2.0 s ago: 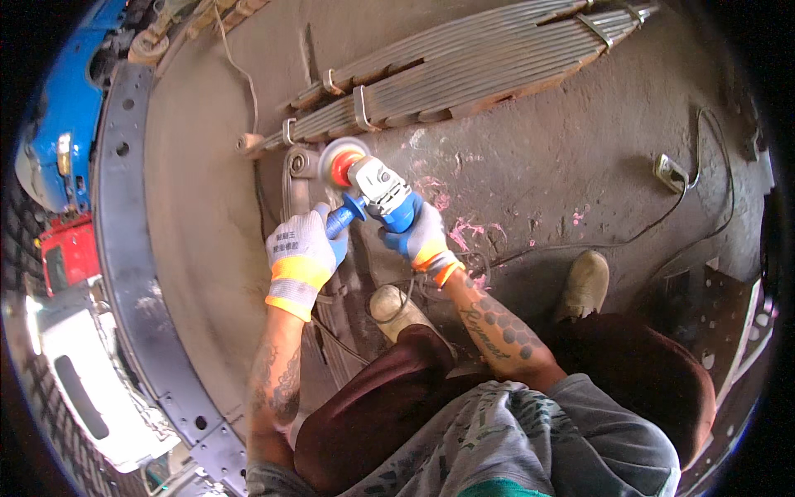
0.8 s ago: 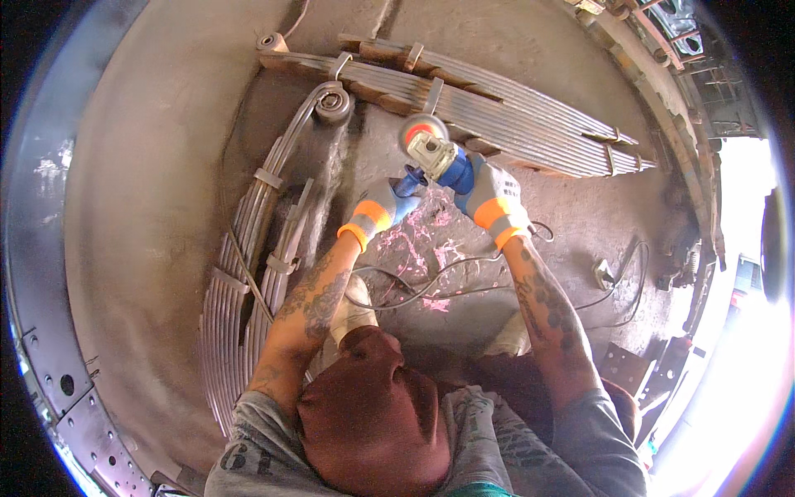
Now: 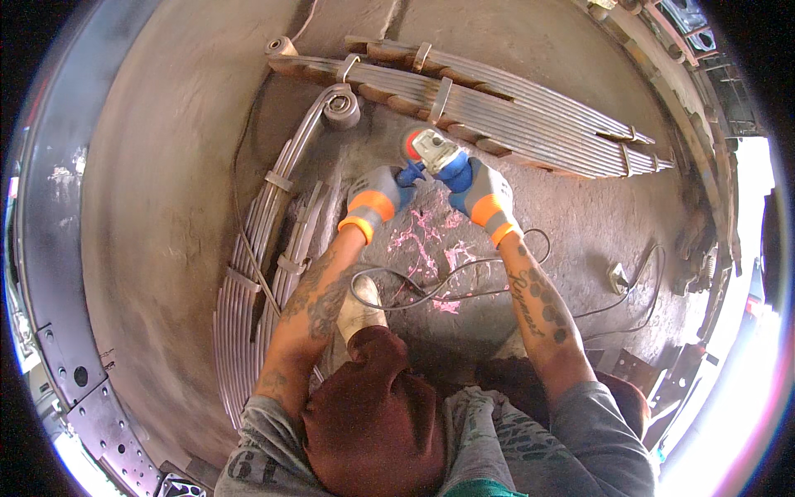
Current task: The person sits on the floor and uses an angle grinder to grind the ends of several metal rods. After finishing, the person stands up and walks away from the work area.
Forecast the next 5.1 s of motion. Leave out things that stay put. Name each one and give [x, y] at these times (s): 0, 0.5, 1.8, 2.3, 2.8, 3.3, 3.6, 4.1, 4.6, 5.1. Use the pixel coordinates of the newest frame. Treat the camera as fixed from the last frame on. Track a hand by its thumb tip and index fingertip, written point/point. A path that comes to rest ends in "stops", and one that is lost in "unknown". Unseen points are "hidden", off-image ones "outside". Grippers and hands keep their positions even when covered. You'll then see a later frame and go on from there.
blue and orange angle grinder: [443, 159] [454, 158] [449, 145] [461, 153] [463, 154] [456, 154] [443, 151] [443, 154] [430, 168] [403, 168]
left hand: [411, 188]/[397, 182] [427, 187]/[410, 183] [413, 196]/[404, 189] [427, 199]/[420, 192] [434, 198]/[421, 193] [432, 203]/[420, 195] [422, 199]/[406, 192] [388, 191]/[387, 188] [382, 138]/[378, 141] [380, 134]/[372, 125]
right hand: [458, 192]/[466, 171] [465, 195]/[474, 173] [464, 181]/[470, 153] [478, 187]/[483, 158] [474, 190]/[478, 160] [477, 184]/[478, 155] [465, 181]/[467, 152] [447, 192]/[455, 164] [397, 196]/[410, 187] [370, 185]/[380, 176]

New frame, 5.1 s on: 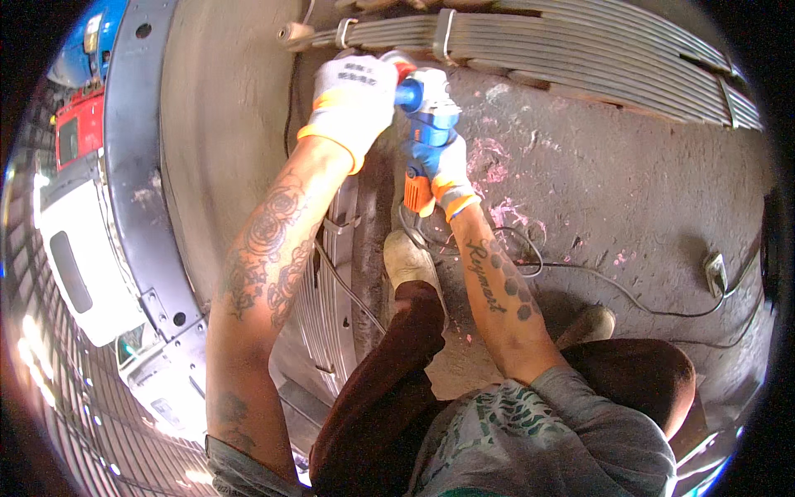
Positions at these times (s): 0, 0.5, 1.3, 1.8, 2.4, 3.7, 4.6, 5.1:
blue and orange angle grinder: [430, 122] [424, 119] [433, 120] [428, 117] [412, 102] [448, 126] [468, 136] [492, 109]
left hand: [379, 97]/[373, 88] [381, 98]/[370, 85] [416, 100]/[388, 74] [408, 102]/[381, 79] [359, 107]/[347, 91] [407, 105]/[399, 97] [435, 110]/[428, 106] [534, 115]/[532, 83]
right hand: [404, 143]/[417, 131] [398, 140]/[410, 129] [402, 139]/[414, 129] [398, 138]/[409, 126] [385, 129]/[398, 115] [415, 151]/[425, 139] [430, 154]/[440, 147] [451, 135]/[465, 122]

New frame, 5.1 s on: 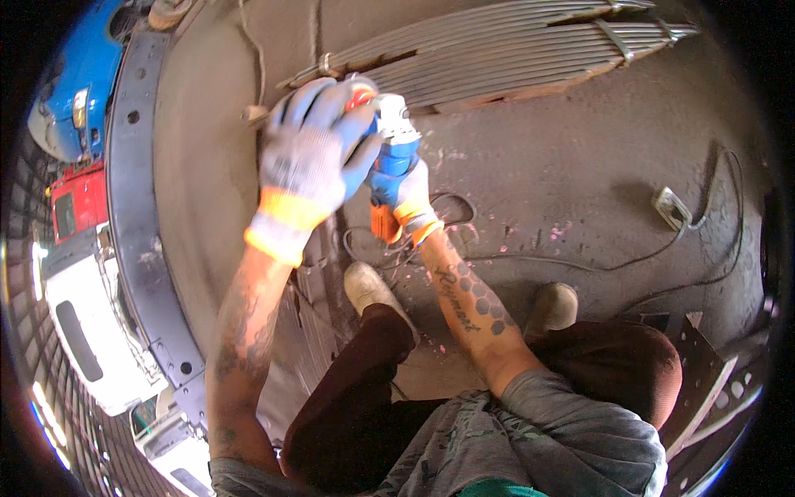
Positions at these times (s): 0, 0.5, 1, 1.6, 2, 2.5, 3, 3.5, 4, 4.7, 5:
blue and orange angle grinder: [395, 142] [440, 89] [602, 2] [643, 139] [594, 143] [575, 128] [602, 125] [598, 120] [596, 120] [576, 122] [574, 122]
left hand: [379, 135]/[367, 115] [421, 231]/[417, 183] [514, 251]/[534, 224] [499, 183]/[485, 123] [564, 195]/[554, 185] [554, 171]/[546, 165] [574, 159]/[564, 150] [572, 157]/[561, 148] [567, 159]/[553, 148] [548, 159]/[541, 149] [549, 165]/[539, 153]
right hand: [366, 171]/[378, 159] [396, 111]/[414, 100] outside/[570, 2] [625, 178]/[644, 160] [614, 180]/[620, 153] [600, 161]/[599, 136] [620, 164]/[625, 138] [610, 164]/[616, 142] [608, 163]/[615, 144] [593, 164]/[599, 141] [592, 168]/[596, 141]

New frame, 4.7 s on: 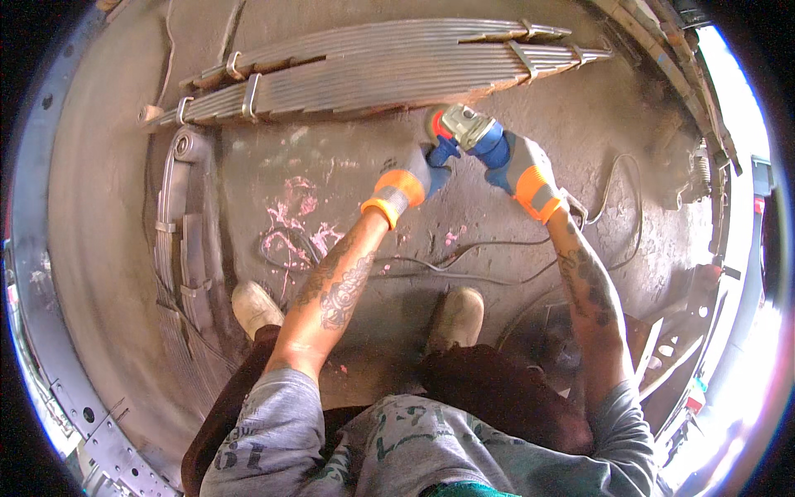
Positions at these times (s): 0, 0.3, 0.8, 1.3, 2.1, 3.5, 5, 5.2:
blue and orange angle grinder: [477, 133] [475, 133] [472, 135] [496, 135] [501, 135] [493, 124] [480, 137] [506, 129]
left hand: [445, 168]/[438, 159] [447, 173]/[437, 163] [449, 173]/[439, 162] [463, 171]/[453, 164] [471, 167]/[460, 157] [463, 163]/[450, 153] [442, 171]/[429, 158] [471, 166]/[457, 153]
right hand: [493, 171]/[499, 150] [491, 175]/[496, 151] [495, 170]/[498, 148] [506, 174]/[514, 151] [509, 173]/[517, 154] [508, 166]/[512, 147] [487, 175]/[496, 155] [510, 174]/[518, 156]

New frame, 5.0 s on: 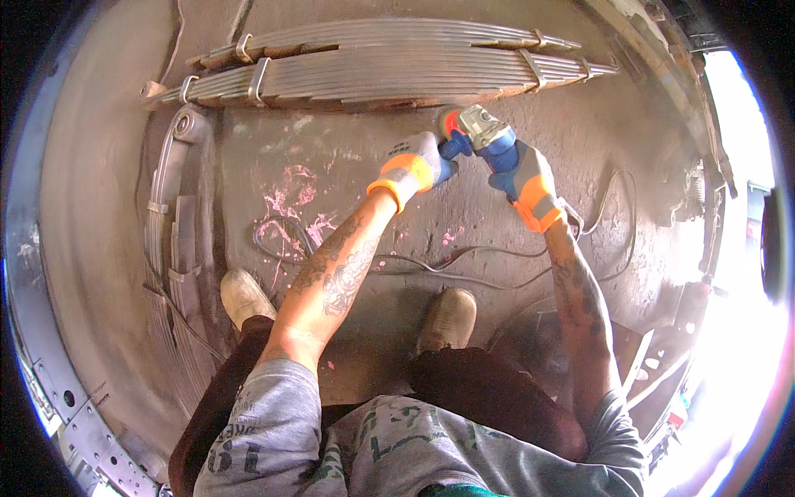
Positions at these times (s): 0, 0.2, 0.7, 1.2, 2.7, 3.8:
blue and orange angle grinder: [489, 135] [517, 130] [496, 132] [512, 135] [509, 129] [478, 128]
left hand: [449, 166]/[437, 152] [479, 164]/[465, 149] [454, 163]/[446, 152] [471, 163]/[456, 142] [468, 162]/[455, 149] [443, 167]/[431, 156]
right hand: [494, 175]/[504, 155] [517, 175]/[525, 158] [500, 171]/[509, 153] [513, 173]/[521, 154] [509, 173]/[518, 155] [490, 169]/[497, 146]

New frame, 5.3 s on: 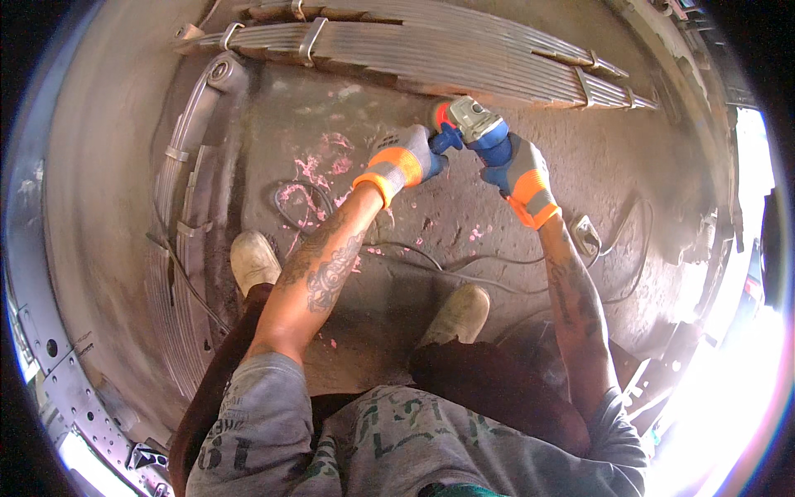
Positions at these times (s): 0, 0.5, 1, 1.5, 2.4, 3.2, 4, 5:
blue and orange angle grinder: [481, 128] [475, 126] [468, 126] [473, 127] [477, 136] [470, 139] [479, 138] [458, 132]
left hand: [441, 164]/[428, 155] [437, 158]/[425, 148] [429, 159]/[418, 149] [427, 158]/[416, 150] [433, 166]/[418, 152] [422, 165]/[412, 151] [427, 166]/[413, 143] [418, 168]/[405, 148]
right hand: [488, 171]/[498, 154] [485, 167]/[495, 152] [475, 169]/[484, 153] [477, 171]/[486, 154] [476, 177]/[487, 157] [468, 179]/[481, 161] [473, 179]/[487, 158] [468, 178]/[481, 154]

